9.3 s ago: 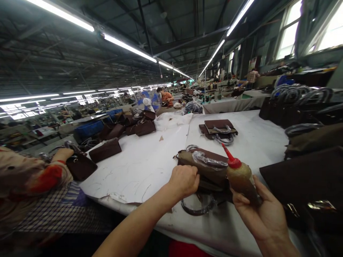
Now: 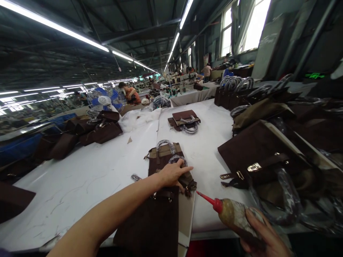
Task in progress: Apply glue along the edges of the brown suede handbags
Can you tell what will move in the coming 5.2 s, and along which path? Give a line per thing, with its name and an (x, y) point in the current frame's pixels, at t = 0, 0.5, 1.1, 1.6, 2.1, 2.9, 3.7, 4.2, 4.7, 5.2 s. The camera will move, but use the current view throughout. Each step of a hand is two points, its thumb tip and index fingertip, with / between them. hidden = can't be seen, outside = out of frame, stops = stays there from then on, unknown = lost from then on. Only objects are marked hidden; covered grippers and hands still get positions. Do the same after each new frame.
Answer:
glue bottle with red nozzle: (236, 216) (230, 208) (224, 199) (223, 200) (222, 196) (222, 202) (220, 209) (221, 205) (220, 201) (220, 210)
brown suede handbag with plastic-wrapped handles: (156, 214) (156, 216) (154, 217) (155, 219) stops
left hand: (182, 190)/(191, 167) (184, 179)/(183, 177) (182, 179)/(182, 179) stops

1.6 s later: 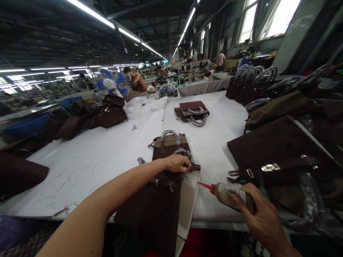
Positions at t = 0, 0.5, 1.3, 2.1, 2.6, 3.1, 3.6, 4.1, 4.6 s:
glue bottle with red nozzle: (230, 196) (230, 193) (230, 198) (227, 205) (228, 201) (227, 197) (226, 206) (226, 209) (227, 216)
right hand: (232, 193)/(234, 192) (231, 193)/(232, 190) (233, 197)/(235, 199) (231, 203)/(232, 206) (230, 198)/(231, 198) (232, 197)/(234, 196) (228, 199)/(230, 202) (230, 210)/(231, 210) (230, 209)/(232, 211)

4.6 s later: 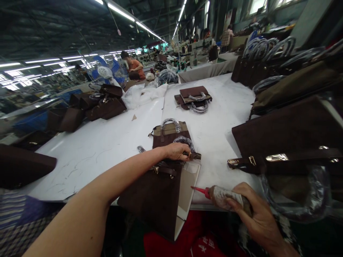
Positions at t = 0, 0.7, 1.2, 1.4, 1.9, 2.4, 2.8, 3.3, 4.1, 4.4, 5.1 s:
glue bottle with red nozzle: (226, 199) (225, 203) (225, 208) (224, 211) (222, 221) (223, 223) (225, 201) (223, 189) (227, 188) (230, 191) (226, 203)
brown suede handbag with plastic-wrapped handles: (159, 191) (158, 190) (158, 190) (159, 190) (159, 191) (158, 191) (163, 169) (162, 172) (168, 171) (167, 174) (165, 178)
left hand: (189, 160)/(188, 159) (189, 159)/(188, 159) (189, 159)/(187, 159) (189, 159)/(187, 159) (188, 159)/(187, 159) (186, 157)/(184, 157) (175, 140)/(170, 143) (176, 159)/(175, 157) (178, 152)/(180, 151) (179, 157)/(180, 156) (177, 165)/(181, 165)
right hand: (230, 193)/(232, 194) (229, 200)/(231, 203) (228, 203)/(231, 207) (229, 209)/(231, 212) (227, 211)/(229, 214) (225, 215)/(228, 220) (230, 199)/(231, 203) (226, 187)/(229, 192) (227, 181)/(232, 186) (230, 186)/(236, 191) (229, 195)/(233, 200)

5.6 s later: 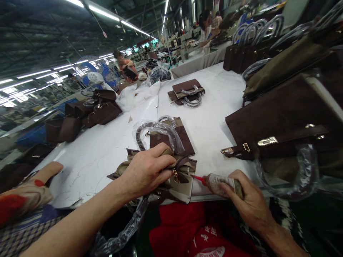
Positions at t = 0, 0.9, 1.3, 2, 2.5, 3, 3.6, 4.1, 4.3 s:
glue bottle with red nozzle: (221, 186) (221, 186) (222, 196) (222, 194) (224, 188) (225, 199) (225, 198) (223, 202) (224, 201)
brown suede handbag with plastic-wrapped handles: (156, 177) (155, 181) (155, 184) (153, 191) (152, 196) (152, 199) stops
left hand: (169, 165)/(174, 164) (166, 170)/(173, 169) (166, 172)/(172, 172) (161, 179)/(170, 179) (157, 183)/(168, 183) (154, 189)/(166, 188) (154, 196)/(166, 192) (148, 209)/(161, 200) (145, 213)/(160, 202)
right hand: (224, 182)/(228, 188) (225, 184)/(228, 188) (224, 189)/(228, 195) (225, 186)/(228, 191) (226, 184)/(231, 190) (226, 194)/(229, 199) stops

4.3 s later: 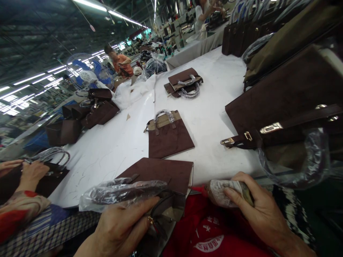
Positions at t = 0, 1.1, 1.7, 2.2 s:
glue bottle with red nozzle: (225, 193) (224, 196) (225, 203) (224, 204)
left hand: (144, 211)/(158, 199) (137, 219)/(154, 206) (141, 216)/(155, 204) (143, 212)/(158, 201)
right hand: (227, 185)/(230, 190) (228, 188)/(233, 194) (224, 190)/(230, 200) (226, 196)/(230, 204)

